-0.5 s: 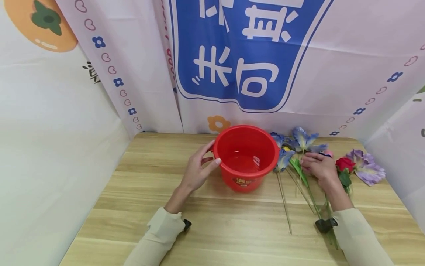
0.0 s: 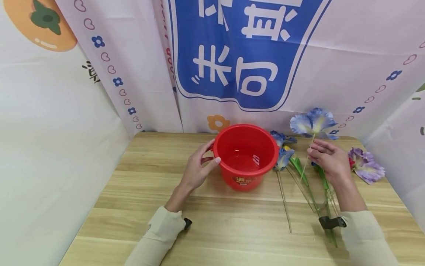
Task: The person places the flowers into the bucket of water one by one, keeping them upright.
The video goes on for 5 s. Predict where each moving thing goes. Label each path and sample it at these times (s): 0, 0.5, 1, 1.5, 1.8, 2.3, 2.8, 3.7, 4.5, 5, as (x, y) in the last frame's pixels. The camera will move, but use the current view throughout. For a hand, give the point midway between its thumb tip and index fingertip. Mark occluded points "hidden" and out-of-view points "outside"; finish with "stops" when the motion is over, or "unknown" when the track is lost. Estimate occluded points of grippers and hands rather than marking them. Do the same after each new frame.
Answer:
blue iris flower: (314, 127) (321, 108) (312, 90) (289, 85) (269, 90) (252, 99) (242, 107) (235, 117) stops
right hand: (303, 145) (306, 131) (294, 118) (272, 113) (258, 116) (245, 123) (238, 129) (234, 137) (238, 133) (262, 127)

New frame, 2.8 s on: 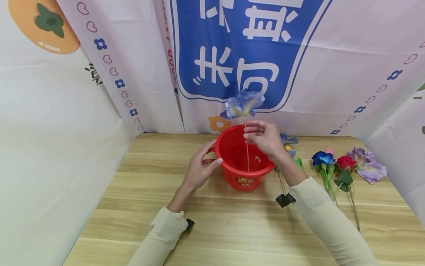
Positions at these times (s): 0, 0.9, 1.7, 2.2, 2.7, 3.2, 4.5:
blue iris flower: (244, 108) (236, 117) stops
right hand: (239, 130) (235, 138) (240, 133) (264, 127) (288, 133) (293, 144) (280, 176)

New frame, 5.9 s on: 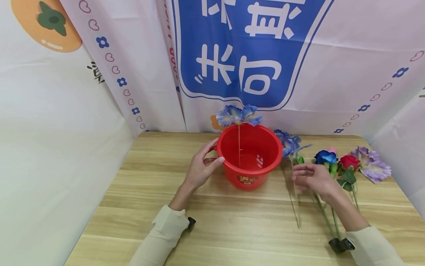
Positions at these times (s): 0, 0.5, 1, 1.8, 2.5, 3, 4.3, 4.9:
blue iris flower: (290, 148) (305, 131) (306, 107) (291, 88) (277, 91) (265, 102) (247, 107) (247, 107)
right hand: (287, 173) (298, 155) (294, 134) (276, 115) (265, 116) (256, 125) (243, 131) (243, 131)

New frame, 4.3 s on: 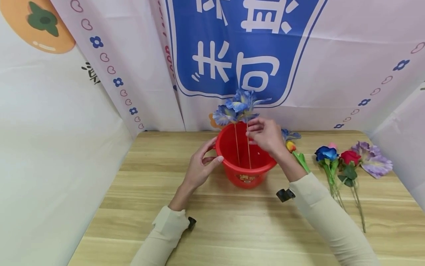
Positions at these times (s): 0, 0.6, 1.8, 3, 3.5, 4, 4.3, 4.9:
blue iris flower: (245, 105) (245, 105) (255, 112) stops
yellow-orange tulip: (304, 166) (304, 166) (304, 166) (304, 166) (304, 166) (304, 166) (309, 175) (313, 171)
right hand: (241, 129) (241, 129) (249, 131) (306, 148) (309, 166) (306, 171) (302, 172) (305, 169)

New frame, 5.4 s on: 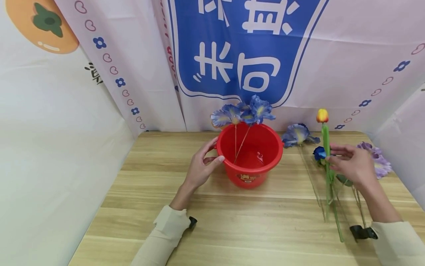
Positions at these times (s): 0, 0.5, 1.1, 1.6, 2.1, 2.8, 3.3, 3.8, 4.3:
yellow-orange tulip: (327, 151) (330, 135) (319, 113) (308, 101) (297, 94) (259, 115) (249, 123) (243, 129) (244, 129)
right hand: (321, 152) (322, 135) (312, 115) (300, 101) (289, 94) (253, 116) (244, 126) (238, 134) (240, 133)

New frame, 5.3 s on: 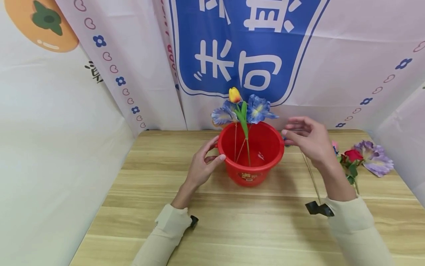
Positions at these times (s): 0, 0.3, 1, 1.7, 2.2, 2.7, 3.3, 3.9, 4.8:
right hand: (279, 126) (299, 133) (328, 148) unknown

